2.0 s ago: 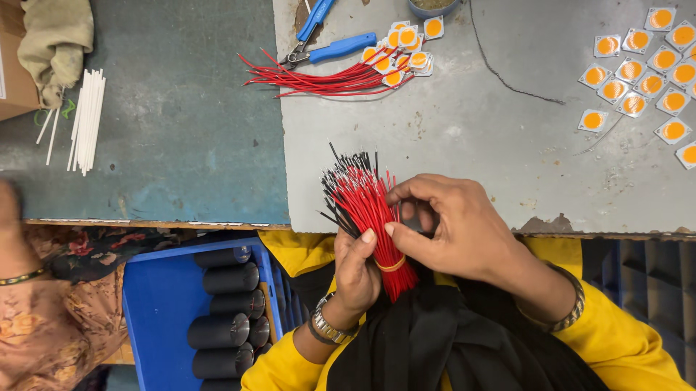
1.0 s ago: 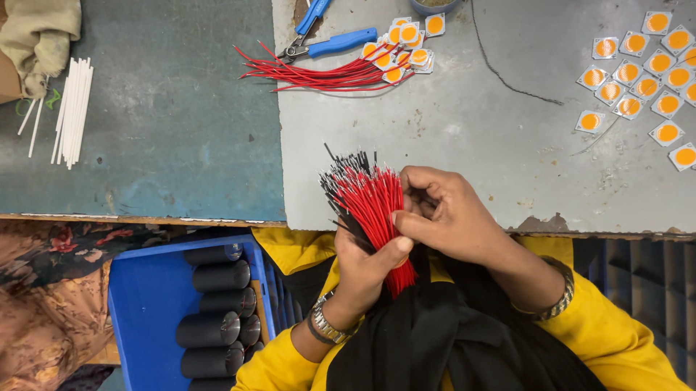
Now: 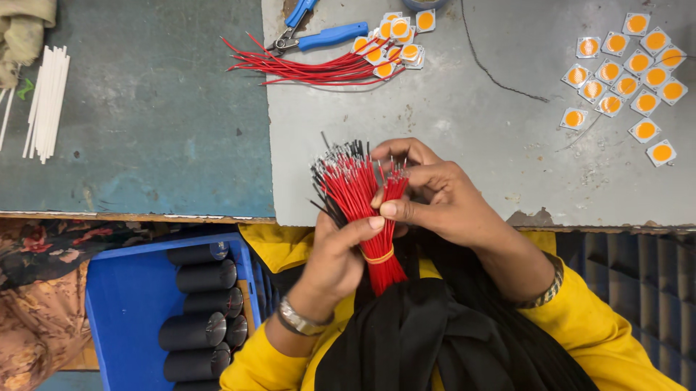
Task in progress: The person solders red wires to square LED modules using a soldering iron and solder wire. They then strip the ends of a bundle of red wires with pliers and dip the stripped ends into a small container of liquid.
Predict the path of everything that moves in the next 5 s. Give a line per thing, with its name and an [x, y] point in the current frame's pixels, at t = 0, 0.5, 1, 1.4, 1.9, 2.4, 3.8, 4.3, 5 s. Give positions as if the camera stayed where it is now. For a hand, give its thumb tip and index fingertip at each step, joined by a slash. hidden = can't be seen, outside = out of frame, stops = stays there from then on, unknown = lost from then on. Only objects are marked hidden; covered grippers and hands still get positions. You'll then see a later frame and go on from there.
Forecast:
banded bundle of red and black wires: [361, 215] [328, 229] [355, 219] [365, 216] [369, 213] [374, 206] [149, 140] stops
small bunch of red wires: [391, 201] [368, 258] [417, 266] [400, 202] [391, 197] [396, 184] [404, 181] [400, 190] [398, 187]
left hand: [376, 221]/[377, 185] [343, 240]/[359, 208] [373, 212]/[372, 199] [383, 206]/[380, 182] [371, 196]/[386, 183] [372, 186]/[368, 163] [393, 199]/[402, 192] [396, 205]/[406, 189] [395, 205]/[408, 185]
right hand: [386, 215]/[378, 204] [361, 261]/[353, 254] [392, 261]/[394, 246] [401, 201]/[394, 189] [387, 210]/[385, 189] [390, 193]/[390, 174] [405, 183]/[395, 168] [404, 192]/[406, 145] [404, 187]/[408, 141]

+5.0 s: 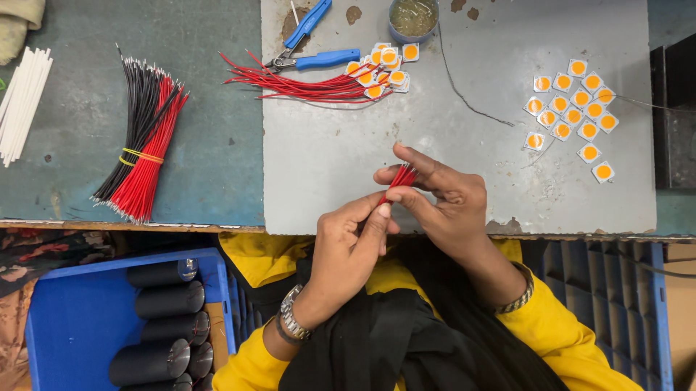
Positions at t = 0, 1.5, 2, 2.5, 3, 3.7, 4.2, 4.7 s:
small bunch of red wires: [389, 192] [304, 197] [287, 214] [303, 219] [327, 222] [324, 227] [301, 247] [221, 269]
blue-handled cutting pliers: [303, 48] [303, 48] [353, 37] [422, 22] [410, 243] [402, 241] [383, 249] [314, 249]
left hand: [388, 208]/[398, 191] [306, 204]/[321, 202] [296, 204]/[305, 207] [323, 212]/[328, 209] [353, 215]/[355, 221] [349, 220]/[349, 212] [323, 234]/[320, 228] [244, 251]/[250, 257]
right hand: [395, 192]/[399, 150] [388, 77]/[390, 72] unknown

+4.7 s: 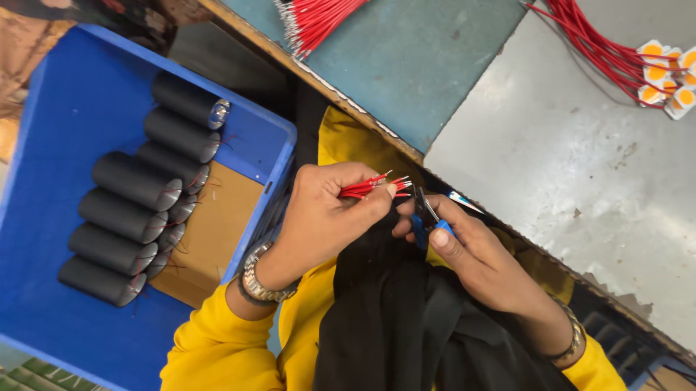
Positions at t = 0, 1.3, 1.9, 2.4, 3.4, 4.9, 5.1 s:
small bunch of red wires: [348, 191] [364, 190] [353, 188] [359, 191] [363, 191] [358, 197] [340, 193]
blue-handled cutting pliers: [428, 224] [441, 231] [436, 232] [436, 230] [437, 214] [432, 215] [412, 207]
left hand: [388, 192]/[384, 199] [397, 198]/[383, 209] [390, 192]/[388, 194] [398, 194]/[400, 191] [398, 193]/[405, 180] [396, 193]/[403, 183] [378, 185]/[383, 178]
right hand: [431, 230]/[404, 211] [439, 238]/[414, 226] [436, 239]/[411, 223] [435, 235]/[409, 219] [427, 224]/[416, 199] [420, 223]/[411, 205] [402, 212]/[393, 204]

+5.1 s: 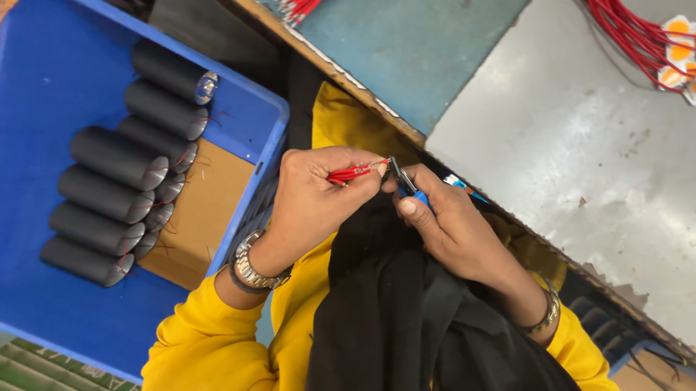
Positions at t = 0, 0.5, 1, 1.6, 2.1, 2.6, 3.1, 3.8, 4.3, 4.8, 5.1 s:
small bunch of red wires: [335, 176] [345, 169] [389, 192] [388, 195] [386, 197] [384, 196] [384, 195] [386, 202] stops
blue-handled cutting pliers: [410, 192] [435, 191] [469, 216] [464, 221] [462, 223] [462, 221] [461, 220] [464, 224] [465, 217] [462, 214] [458, 213]
left hand: [375, 168]/[380, 162] [378, 165]/[378, 143] [420, 193]/[429, 184] [423, 198]/[435, 189] [420, 200]/[432, 189] [420, 200]/[430, 187] [418, 197]/[427, 183] [414, 201]/[426, 175] [421, 202]/[438, 176] [414, 205]/[431, 179] [415, 202]/[434, 178]
right hand: [399, 198]/[390, 189] [439, 196]/[412, 188] [469, 225]/[445, 209] [459, 231]/[437, 210] [456, 232]/[437, 214] [455, 231]/[436, 212] [455, 229]/[436, 212] [464, 230]/[438, 217] [458, 226]/[440, 209] [456, 223]/[441, 210] [450, 220]/[439, 210]

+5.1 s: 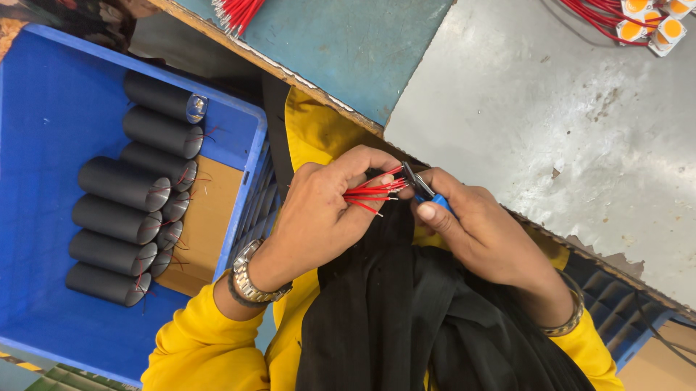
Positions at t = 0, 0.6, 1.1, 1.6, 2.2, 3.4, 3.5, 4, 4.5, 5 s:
small bunch of red wires: [350, 194] [355, 186] [354, 192] [350, 195] [350, 195] [330, 194] [330, 194] [339, 197] stops
blue-handled cutting pliers: [428, 198] [441, 209] [437, 207] [435, 207] [432, 206] [413, 205] [415, 207] [422, 206] stops
left hand: [377, 191]/[391, 165] [385, 182]/[382, 174] [387, 189]/[396, 182] [384, 193]/[395, 187] [380, 195]/[389, 184] [365, 189]/[369, 182] [363, 188]/[368, 183] [375, 188]/[384, 174] stops
right hand: [419, 206]/[411, 196] [439, 218]/[415, 206] [432, 216]/[413, 203] [428, 218]/[412, 204] [424, 217]/[413, 209] [405, 213]/[394, 209] [409, 215]/[393, 206] [418, 214]/[397, 203] [421, 212]/[400, 202] [420, 210]/[404, 201]

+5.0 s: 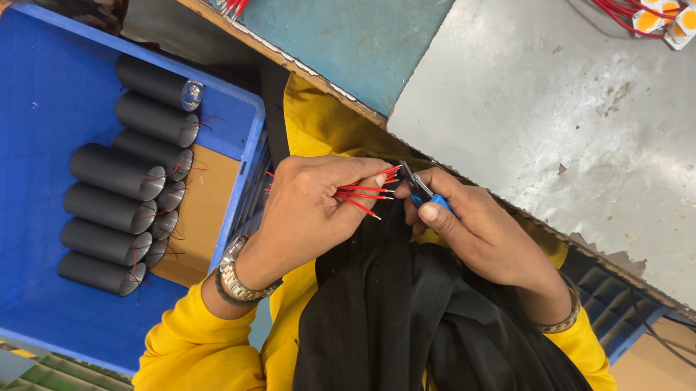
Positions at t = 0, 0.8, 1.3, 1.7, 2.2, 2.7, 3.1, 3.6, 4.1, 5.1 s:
small bunch of red wires: [341, 191] [356, 171] [364, 184] [364, 183] [364, 184] [342, 180] [331, 178] [328, 176] [328, 179] [341, 177]
blue-handled cutting pliers: [426, 199] [434, 202] [442, 204] [443, 201] [441, 200] [422, 195] [417, 196] [418, 193] [418, 196] [395, 232]
left hand: [376, 181]/[387, 163] [384, 166]/[374, 154] [400, 174]/[402, 172] [399, 174]/[402, 170] [397, 173]/[400, 167] [373, 169]/[375, 161] [379, 173]/[383, 159] [379, 170]/[382, 158] [378, 175]/[381, 163] [355, 180]/[353, 156]
right hand: [421, 205]/[405, 196] [431, 211]/[407, 202] [439, 212]/[417, 199] [440, 211]/[417, 198] [434, 208]/[415, 197] [415, 202]/[400, 199] [416, 204]/[393, 192] [414, 202]/[396, 191] [412, 205]/[399, 195] [385, 244]/[375, 230]

